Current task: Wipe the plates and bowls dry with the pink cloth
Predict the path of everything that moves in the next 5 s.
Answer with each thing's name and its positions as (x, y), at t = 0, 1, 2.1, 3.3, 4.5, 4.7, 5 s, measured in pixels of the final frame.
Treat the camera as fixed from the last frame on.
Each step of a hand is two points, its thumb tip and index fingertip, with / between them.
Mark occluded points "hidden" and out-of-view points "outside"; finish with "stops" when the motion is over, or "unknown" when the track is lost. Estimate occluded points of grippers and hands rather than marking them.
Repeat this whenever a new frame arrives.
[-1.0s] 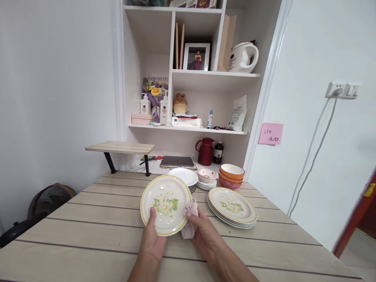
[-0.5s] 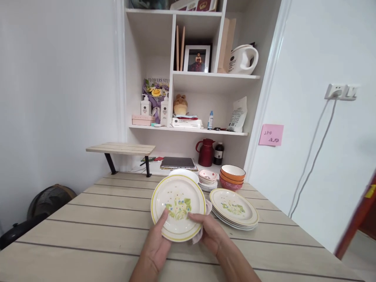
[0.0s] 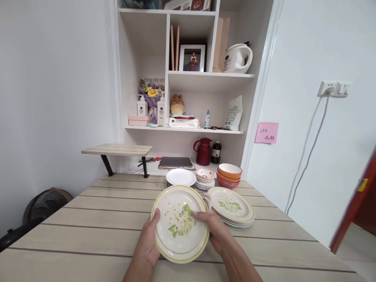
yellow-rimmed floral plate: (181, 223) (185, 226) (183, 236) (187, 230) stops
left hand: (165, 210)/(169, 205) (169, 213)/(174, 209) (158, 208)/(178, 210) (173, 216)/(177, 212) stops
right hand: (193, 213)/(190, 200) (198, 214)/(194, 204) (200, 224)/(192, 210) (202, 218)/(197, 205) (202, 218)/(198, 200) stops

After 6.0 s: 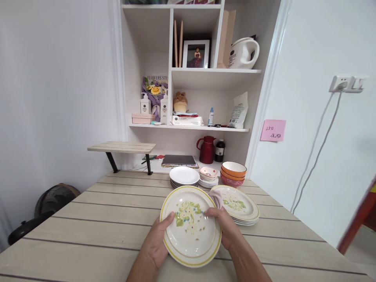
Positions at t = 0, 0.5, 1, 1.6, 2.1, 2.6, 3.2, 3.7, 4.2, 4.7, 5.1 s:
yellow-rimmed floral plate: (191, 226) (191, 226) (191, 226) (175, 205) (188, 222) (192, 226) (183, 209) (186, 213) (192, 226) (181, 207) (173, 202)
pink cloth: (216, 199) (217, 199) (216, 200) (202, 211) (216, 199) (218, 200) (213, 202) (216, 201) (218, 200) (212, 202) (197, 217)
left hand: (177, 213)/(182, 208) (177, 213)/(181, 207) (177, 213)/(181, 207) (167, 208)/(165, 202) (172, 209)/(178, 203) (177, 218)/(182, 212) (173, 209)/(175, 201) (173, 210)/(177, 204) (178, 216)/(186, 211) (172, 209)/(176, 199) (165, 208)/(167, 197)
right hand: (206, 215)/(201, 199) (206, 215)/(202, 197) (204, 214)/(200, 199) (187, 211)/(184, 204) (207, 216)/(200, 203) (210, 217)/(204, 203) (197, 204)/(192, 201) (202, 212)/(194, 202) (207, 213)/(201, 204) (197, 204)/(191, 200) (185, 216)/(181, 213)

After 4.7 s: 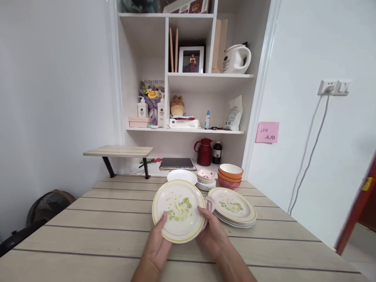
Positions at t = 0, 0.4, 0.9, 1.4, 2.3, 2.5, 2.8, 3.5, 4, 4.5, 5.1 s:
yellow-rimmed floral plate: (179, 211) (171, 206) (173, 211) (185, 227) (185, 227) (185, 228) (185, 228) (186, 228) (186, 229) (183, 226) (184, 226)
pink cloth: (210, 205) (195, 221) (227, 203) (201, 212) (197, 209) (198, 216) (193, 217) (193, 222) (197, 224) (183, 217) (183, 216)
left hand: (170, 214)/(174, 203) (163, 212)/(165, 202) (166, 215)/(167, 206) (177, 222)/(181, 218) (178, 225)/(183, 218) (178, 224)/(183, 217) (179, 226)/(183, 217) (179, 227)/(183, 217) (179, 227)/(183, 219) (176, 219)/(181, 213) (176, 217)/(181, 211)
right hand: (195, 207)/(189, 203) (183, 220)/(179, 217) (226, 196)/(227, 199) (213, 196)/(204, 198) (202, 202)/(200, 204) (202, 202)/(198, 203) (196, 208)/(197, 211) (197, 208)/(196, 205) (202, 206)/(200, 204) (189, 218)/(180, 218) (189, 230)/(182, 215)

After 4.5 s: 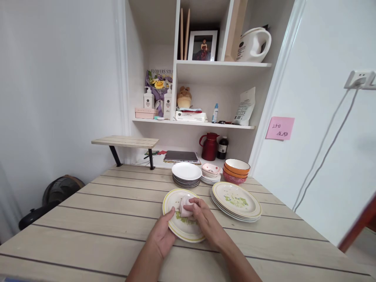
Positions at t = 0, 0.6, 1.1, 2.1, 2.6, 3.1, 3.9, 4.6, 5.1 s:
pink cloth: (187, 207) (186, 206) (178, 216) (186, 199) (177, 216) (202, 214) (193, 201) (177, 210) (198, 221)
left hand: (180, 208)/(184, 203) (179, 206)/(184, 201) (175, 202)/(187, 202) (172, 200)/(187, 201) stops
right hand: (192, 208)/(184, 208) (192, 219)/(185, 205) (189, 227)/(176, 217) (195, 209)/(185, 198) (188, 224)/(173, 213) (207, 213)/(200, 213) (202, 211)/(193, 199) (188, 217)/(174, 200) (208, 215)/(201, 210)

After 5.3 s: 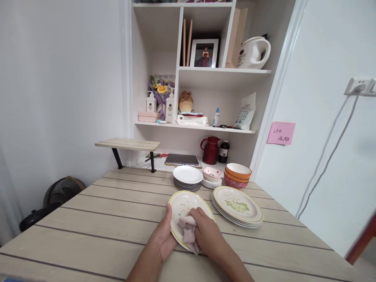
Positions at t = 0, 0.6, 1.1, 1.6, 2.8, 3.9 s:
pink cloth: (189, 233) (193, 208) (192, 222) (186, 226) (208, 210) (207, 232)
left hand: (172, 203)/(189, 206) (174, 204)/(189, 205) (174, 203)/(189, 205) (177, 205)/(188, 207) (177, 206)/(184, 207) (180, 208)/(186, 207)
right hand: (199, 228)/(187, 220) (207, 210)/(199, 206) (206, 215)/(194, 202) (195, 231)/(182, 223) (209, 216)/(202, 211) (208, 247)/(200, 232)

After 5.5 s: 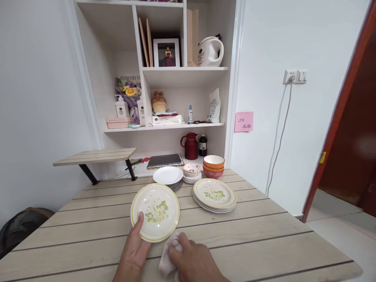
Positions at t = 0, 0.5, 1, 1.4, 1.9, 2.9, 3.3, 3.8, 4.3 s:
yellow-rimmed floral plate: (155, 212) (148, 206) (160, 208) (175, 206) (198, 197) (220, 198) (219, 197) (215, 192) (215, 192)
pink cloth: (169, 257) (175, 252) (175, 252) (175, 252) (175, 252) (175, 252) (175, 252) hidden hidden
left hand: (146, 214)/(149, 206) (136, 213)/(141, 203) (146, 212)/(153, 203) (168, 207)/(170, 204) (188, 196)/(190, 200) (202, 196)/(201, 204) (204, 194)/(201, 203) (203, 191)/(199, 203) (201, 190)/(198, 202)
right hand: (184, 268)/(170, 253) (185, 257)/(175, 212) (187, 201)/(184, 212) (195, 204)/(198, 211) (219, 200)/(223, 208) (239, 201)/(245, 212) (239, 200)/(248, 213) (232, 192)/(239, 206) (232, 192)/(236, 206)

